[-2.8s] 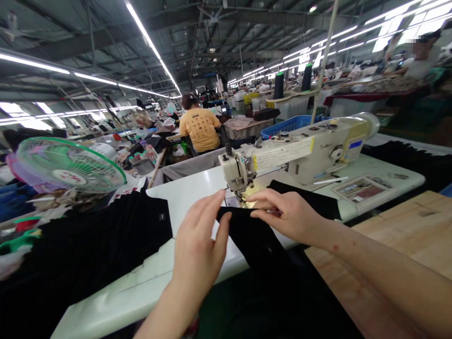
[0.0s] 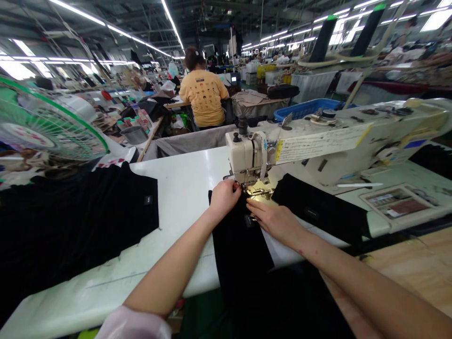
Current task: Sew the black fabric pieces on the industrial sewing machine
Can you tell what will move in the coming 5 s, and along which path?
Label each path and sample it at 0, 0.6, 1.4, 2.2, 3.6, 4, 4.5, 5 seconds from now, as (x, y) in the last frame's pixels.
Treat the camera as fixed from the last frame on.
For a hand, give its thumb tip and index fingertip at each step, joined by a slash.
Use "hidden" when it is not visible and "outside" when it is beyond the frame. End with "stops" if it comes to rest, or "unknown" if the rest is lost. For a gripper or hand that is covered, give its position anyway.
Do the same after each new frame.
black fabric piece with small label: (239, 240) (237, 244) (235, 241) (235, 244) (236, 231) (232, 220) (228, 205) (227, 192)
metal thread snips: (253, 218) (260, 326) (249, 330) (249, 301) (282, 268) (283, 291) (271, 252) (261, 226)
left hand: (237, 189)/(237, 193) (228, 311)/(219, 308) (226, 305)/(229, 320) (218, 298)/(231, 317) (263, 273)/(265, 278) (261, 251)/(265, 232) (252, 224)/(255, 210) (253, 228)/(253, 217)
right hand: (254, 215)/(245, 207) (252, 302)/(232, 285) (244, 302)/(227, 300) (252, 282)/(240, 273) (279, 269)/(272, 260) (280, 272)/(272, 273) (269, 245)/(263, 243) (259, 223)/(253, 219)

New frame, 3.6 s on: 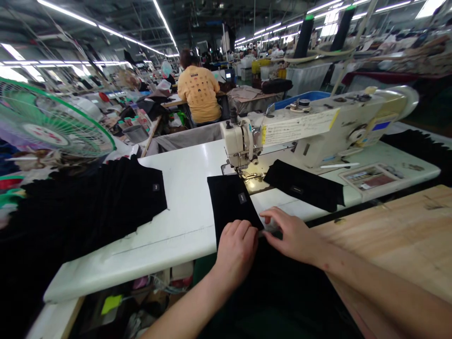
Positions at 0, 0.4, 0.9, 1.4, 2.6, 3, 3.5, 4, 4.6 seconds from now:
black fabric piece with small label: (231, 204) (228, 196) (224, 186) (223, 176) (213, 167) (212, 188) (156, 189) hidden hidden
black fabric piece with small label: (304, 186) (304, 186) (304, 186) (304, 186) (304, 186) (304, 186) (304, 186) (306, 180) (253, 218)
metal thread snips: (268, 229) (270, 246) (261, 220) (253, 202) hidden (255, 211) (258, 211) (275, 201) (313, 179)
left hand: (253, 233)/(255, 237) (252, 218)/(255, 204) (245, 200)/(248, 189) (245, 202)/(246, 195) (238, 187)/(233, 172) (200, 184)/(197, 185) (145, 179)/(142, 179) (209, 190)/(205, 179) (250, 190)/(249, 189)
right hand: (266, 229)/(261, 224) (267, 232)/(261, 235) (259, 215)/(255, 215) (251, 199)/(247, 197) (254, 206)/(247, 201) (256, 207)/(248, 203) (257, 208)/(249, 206) (283, 189)/(282, 191) (284, 183)/(282, 179)

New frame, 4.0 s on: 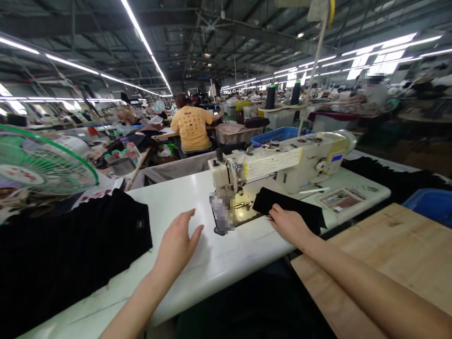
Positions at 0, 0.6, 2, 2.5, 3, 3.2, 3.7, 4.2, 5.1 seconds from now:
black fabric piece with small label: (291, 207) (245, 253) (261, 277) (243, 277) (246, 271) (238, 274) (234, 261) (238, 261) (233, 265)
metal thread snips: (264, 231) (291, 210) (280, 251) (260, 246) (279, 237) (255, 246) (263, 220) (265, 227) (255, 237)
left hand: (199, 225)/(196, 213) (239, 224)/(238, 222) (236, 223)/(235, 228) (220, 222)/(224, 221) (218, 219)/(221, 221) (223, 218)/(225, 220) (209, 211)/(211, 214) (214, 213)/(216, 217) (204, 215)/(208, 218)
right hand: (272, 218)/(271, 220) (268, 215)/(267, 210) (266, 282)/(267, 266) (256, 284)/(252, 261) (272, 284)/(259, 261) (249, 282)/(248, 263) (248, 240)/(259, 239) (257, 265)/(260, 262) (241, 251)/(239, 251)

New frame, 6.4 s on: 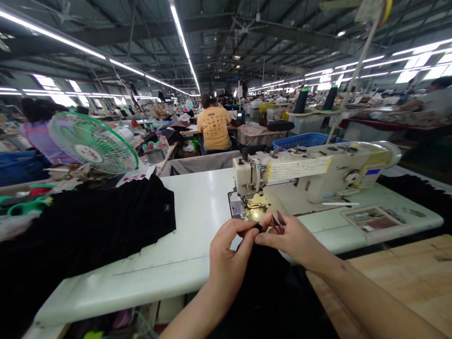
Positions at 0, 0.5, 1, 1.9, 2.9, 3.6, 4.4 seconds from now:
black fabric piece with small label: (265, 273) (270, 277) (271, 278) (256, 261) (266, 247) (238, 247) (241, 248)
metal thread snips: (278, 223) (288, 224) (287, 227) (284, 221) (271, 220) (276, 263) hidden
left hand: (254, 231)/(257, 231) (258, 234)/(261, 233) (254, 233)/(258, 235) (240, 221)/(239, 224) (248, 217)/(257, 215) (227, 194)/(229, 196) (241, 209)/(241, 213)
right hand: (253, 239)/(261, 234) (264, 238)/(268, 235) (265, 241)/(264, 240) (269, 246)/(281, 248) (261, 220)/(258, 213) (258, 274)/(260, 285) (254, 231)/(249, 226)

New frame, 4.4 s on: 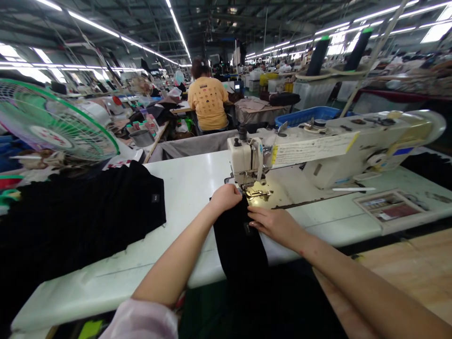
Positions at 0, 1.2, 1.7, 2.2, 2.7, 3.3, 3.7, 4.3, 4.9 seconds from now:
black fabric piece with small label: (239, 240) (241, 237) (240, 229) (233, 227) (226, 233) (222, 231) (230, 234) (237, 233) (237, 225)
metal thread snips: hidden hidden hidden (237, 279) (234, 299) (232, 302) (256, 261) (284, 252) (282, 243)
left hand: (238, 197)/(238, 201) (238, 191)/(238, 194) (242, 227)/(236, 219) (225, 278)/(226, 275) (216, 279)/(219, 279) (210, 283)/(216, 278) (209, 271)/(209, 297) (219, 281)/(226, 286) (257, 272)/(258, 262)
right hand: (253, 222)/(247, 216) (254, 217)/(247, 210) (263, 223)/(252, 219) (239, 266)/(234, 263) (231, 278)/(221, 274) (228, 280)/(216, 271) (254, 253)/(246, 242) (269, 253)/(274, 272) (265, 253)/(271, 266)

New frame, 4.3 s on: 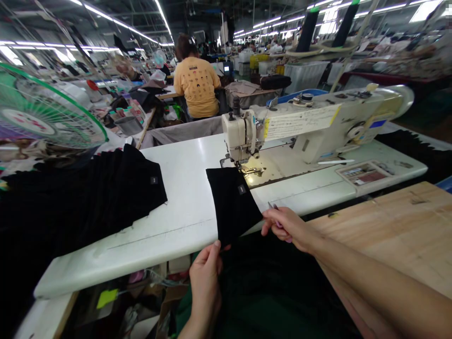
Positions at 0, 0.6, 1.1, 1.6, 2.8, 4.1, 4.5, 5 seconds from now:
black fabric piece with small label: (233, 202) (233, 195) (230, 192) (227, 184) (218, 161) (212, 182) (183, 186) (134, 199)
metal thread snips: (274, 213) (273, 207) (269, 229) (267, 226) hidden (254, 193) (255, 195) hidden
left hand: (220, 240)/(226, 247) (252, 230)/(252, 222) (252, 218)/(254, 220) (250, 207)/(252, 193) (236, 178)/(239, 177) (199, 174)/(194, 176) (170, 173)/(164, 169) (97, 188)/(89, 182)
right hand: (262, 215)/(266, 229) (258, 216)/(264, 226) (265, 220)/(260, 219) (262, 217)/(259, 220) (246, 181)/(242, 179) (251, 189)/(247, 188) (252, 193)/(248, 191) unknown

